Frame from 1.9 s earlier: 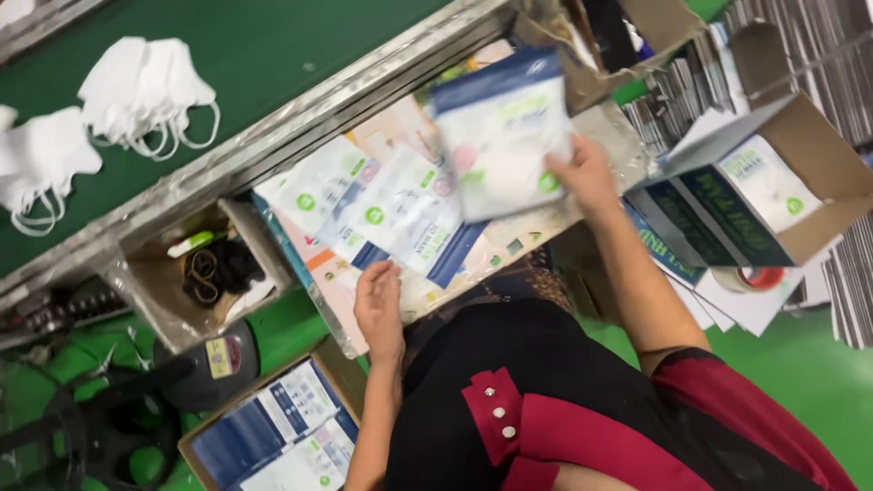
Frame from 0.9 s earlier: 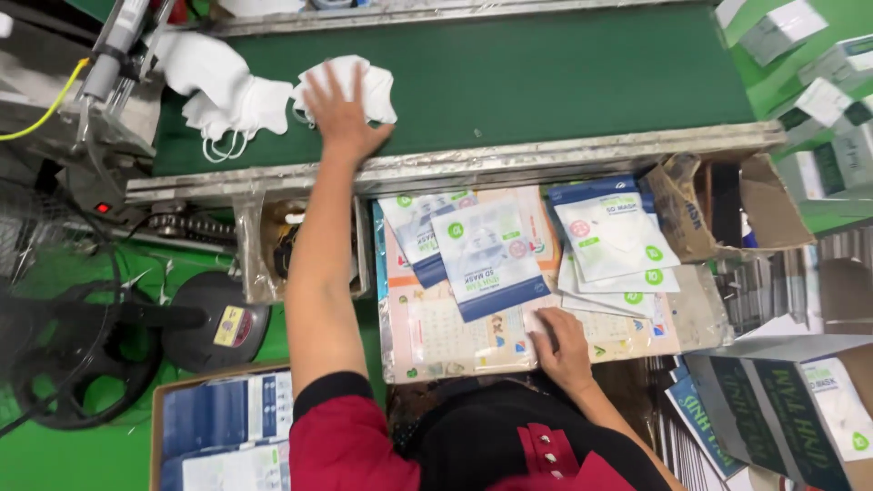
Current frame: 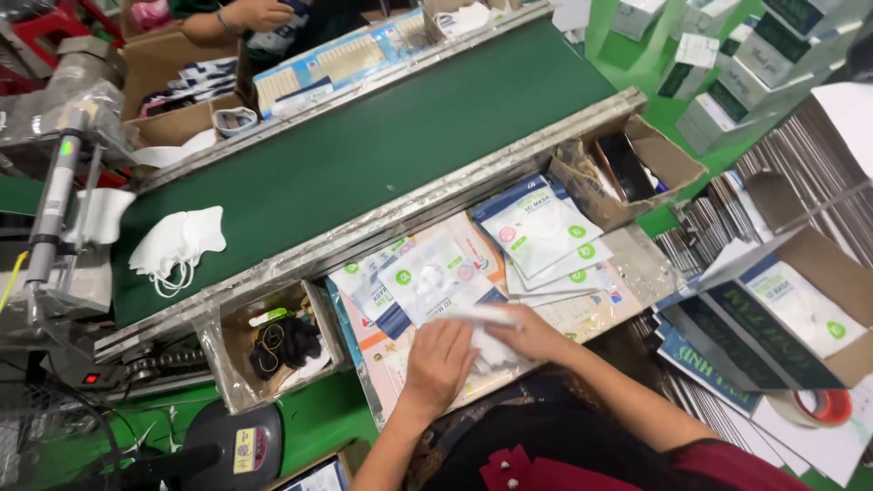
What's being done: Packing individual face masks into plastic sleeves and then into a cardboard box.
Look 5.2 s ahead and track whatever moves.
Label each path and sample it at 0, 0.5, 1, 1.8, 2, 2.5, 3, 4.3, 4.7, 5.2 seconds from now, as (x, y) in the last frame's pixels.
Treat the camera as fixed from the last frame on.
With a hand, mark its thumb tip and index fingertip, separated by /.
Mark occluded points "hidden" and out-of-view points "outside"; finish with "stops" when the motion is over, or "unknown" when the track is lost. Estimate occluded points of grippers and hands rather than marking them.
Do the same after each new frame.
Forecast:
stack of white face masks: (477, 327) (474, 334) (497, 369) (518, 353) (488, 355) (516, 349) (446, 356) hidden hidden hidden
white and blue zip pouch: (442, 284) (442, 284) (442, 284) (408, 291) (419, 292) (443, 313) (433, 325) (556, 365) (583, 347) (630, 353)
printed cardboard mask box: (775, 314) (775, 314) (775, 314) (775, 314) (775, 314) (775, 314) (775, 314) (799, 299) (783, 313) (777, 294)
left hand: (481, 352)/(470, 319) (468, 353)/(455, 327) (478, 375)/(475, 362) (431, 339)/(429, 336) (445, 349)/(442, 345) (480, 383)/(472, 381) (444, 360)/(425, 337) (507, 359)/(508, 354) (529, 333)/(525, 327) (587, 348)/(585, 340)
right hand: (490, 325)/(474, 309) (491, 352)/(485, 318) (499, 375)/(485, 333) (522, 338)/(513, 321) (492, 334)/(483, 321) (500, 321)/(499, 303) (486, 358)/(476, 343) (789, 320)/(760, 287) (766, 312)/(763, 302) (661, 355)/(655, 352)

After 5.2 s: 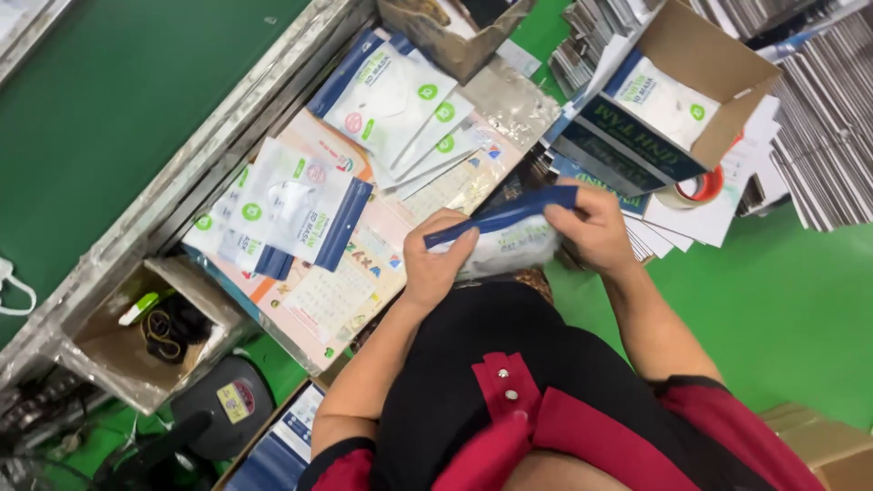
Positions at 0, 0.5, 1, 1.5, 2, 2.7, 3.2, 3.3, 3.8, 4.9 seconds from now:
white and blue zip pouch: (505, 235) (348, 87) (401, 56) stops
printed cardboard mask box: (655, 109) (655, 109) (649, 118) (672, 115) (635, 119) (653, 131) (648, 129) (644, 138) (628, 130) (624, 139)
orange tape dispenser: (696, 188) (696, 188) (696, 188) (696, 188) (696, 188) (696, 188) (766, 168) (804, 158) (674, 136) (663, 156)
left hand: (470, 232)/(467, 224) (282, 95)/(287, 104) (621, 80)/(611, 0) (642, 89)/(681, 33) (616, 127)/(607, 122) (649, 118)/(665, 95) (645, 120)/(642, 54) (645, 122)/(641, 63) (644, 40)/(635, 66) (639, 78)/(622, 55)
right hand: (544, 216)/(539, 212) (714, 179)/(717, 130) (656, 191)/(666, 176) (635, 152)/(665, 108) (704, 154)/(739, 129) (704, 194)/(724, 179) (747, 194)/(772, 181) (801, 195)/(809, 167) (706, 171)/(701, 152) (685, 160)/(680, 170)

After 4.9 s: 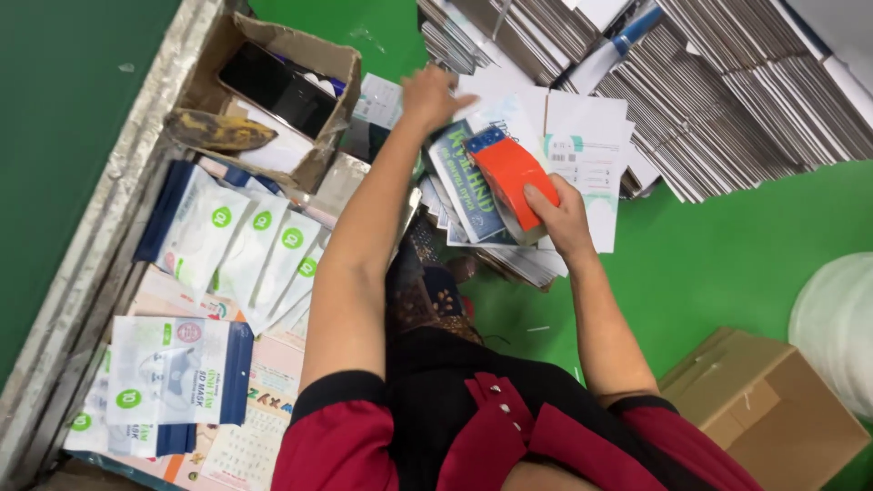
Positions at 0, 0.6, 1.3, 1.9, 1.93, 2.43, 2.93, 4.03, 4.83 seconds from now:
printed cardboard mask box: (484, 164) (491, 161) (480, 137) outside outside hidden hidden hidden hidden
orange tape dispenser: (513, 184) (555, 278) (601, 226) (615, 203) stops
printed cardboard mask box: hidden hidden hidden outside outside outside (803, 104) (584, 152) (538, 128)
left hand: (473, 110)/(453, 92) (491, 118)/(486, 97) (501, 143)/(483, 115) outside outside (407, 64)/(416, 49) (431, 103)/(396, 29) (532, 152)/(555, 55) (499, 169)/(491, 128)
right hand: (527, 189)/(529, 197) (571, 301)/(569, 296) (577, 242)/(601, 234) outside outside (825, 25)/outside outside (657, 107)/(663, 82) (531, 175)/(533, 151)

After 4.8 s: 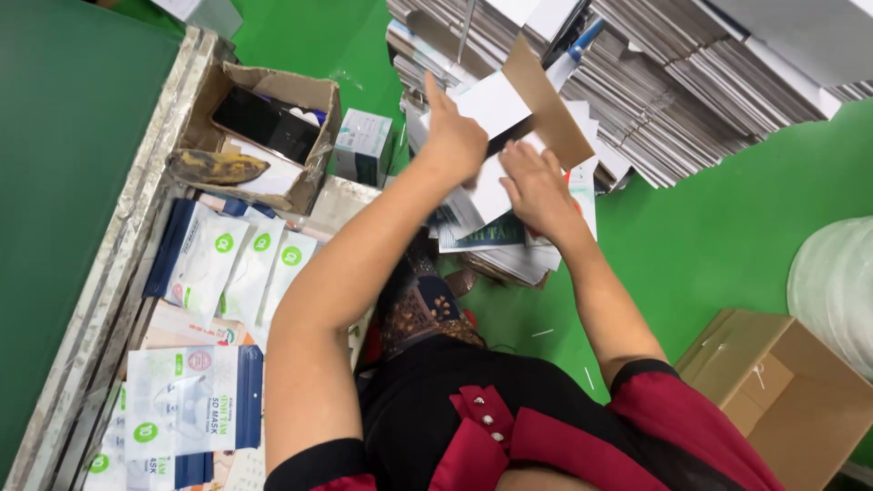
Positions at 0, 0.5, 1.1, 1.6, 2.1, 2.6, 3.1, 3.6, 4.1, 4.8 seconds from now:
orange tape dispenser: (567, 180) (567, 180) (556, 198) (565, 196) (613, 149) (528, 161) (524, 159) (510, 156) (518, 172) (613, 292)
printed cardboard mask box: (502, 143) (496, 146) (502, 142) (504, 151) (503, 164) (487, 184) (487, 184) (487, 184) (497, 171) (512, 156)
left hand: (474, 185)/(463, 149) (499, 148)/(495, 142) (489, 112)/(466, 76) (496, 114)/(477, 96) (499, 125)/(482, 99) (454, 67)/(461, 87) (478, 85)/(486, 103) (478, 98)/(483, 108) (469, 107)/(442, 86) (499, 96)/(478, 97)
right hand: (505, 187)/(503, 165) (519, 198)/(523, 172) (557, 203)/(562, 177) (557, 207)/(571, 196) (656, 174)/(653, 136) (569, 178)/(560, 163) (569, 177)/(558, 160) (559, 165)/(545, 155) (552, 161)/(548, 168) (647, 310)/(636, 287)

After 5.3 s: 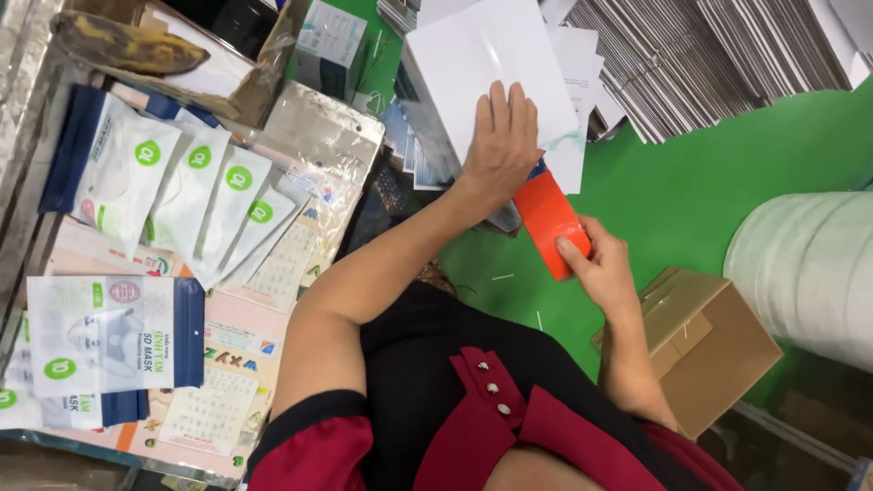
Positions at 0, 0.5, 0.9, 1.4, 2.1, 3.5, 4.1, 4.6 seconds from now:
white and blue zip pouch: (109, 164) (109, 164) (109, 164) (109, 164) (141, 241) (486, 319) (445, 208) (374, 282)
printed cardboard mask box: (484, 89) (536, 79) (477, 121) (374, 303) stops
stack of filled mask pouches: (211, 198) (211, 198) (211, 198) (211, 198) (172, 263) (470, 288) (453, 211) (378, 286)
white and blue zip pouch: (116, 334) (116, 334) (116, 334) (116, 334) (116, 334) (116, 334) (135, 371) (93, 410)
pile of empty zip pouches: (65, 401) (65, 401) (65, 401) (65, 401) (65, 401) (65, 401) outside outside
left hand: (530, 145)/(524, 98) (436, 60)/(436, 44) (404, 87)/(413, 95) (66, 409)/(61, 393) (129, 330)/(31, 351) (279, 482)/(230, 476) (159, 477)/outside outside
right hand: (558, 241)/(563, 220) (613, 121)/(620, 111) (573, 101)/(581, 86) unknown

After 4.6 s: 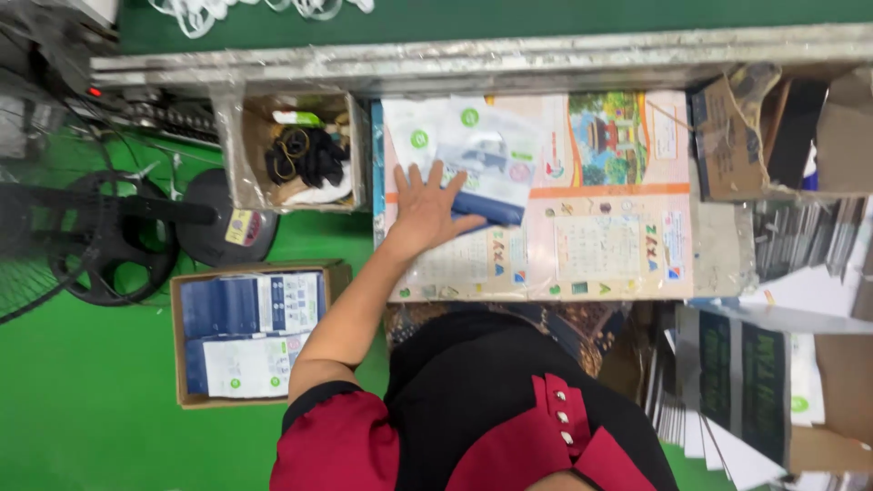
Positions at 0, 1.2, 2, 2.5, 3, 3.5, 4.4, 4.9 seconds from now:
stack of white face masks: hidden (607, 229) (598, 263) (596, 315) (607, 260) (579, 262) (614, 223) hidden
white and blue zip pouch: (477, 164) (487, 183) (487, 183) (487, 183) (467, 158) (572, 190) (604, 199) (640, 204)
pile of empty zip pouches: (426, 153) (463, 188) stops
left hand: (477, 220)/(461, 170) (594, 276)/(615, 224) (584, 275)/(594, 237) (552, 285)/(562, 273) (465, 212)/(465, 208) (552, 246)/(549, 247) (599, 246)/(595, 219) (596, 305)/(597, 295)

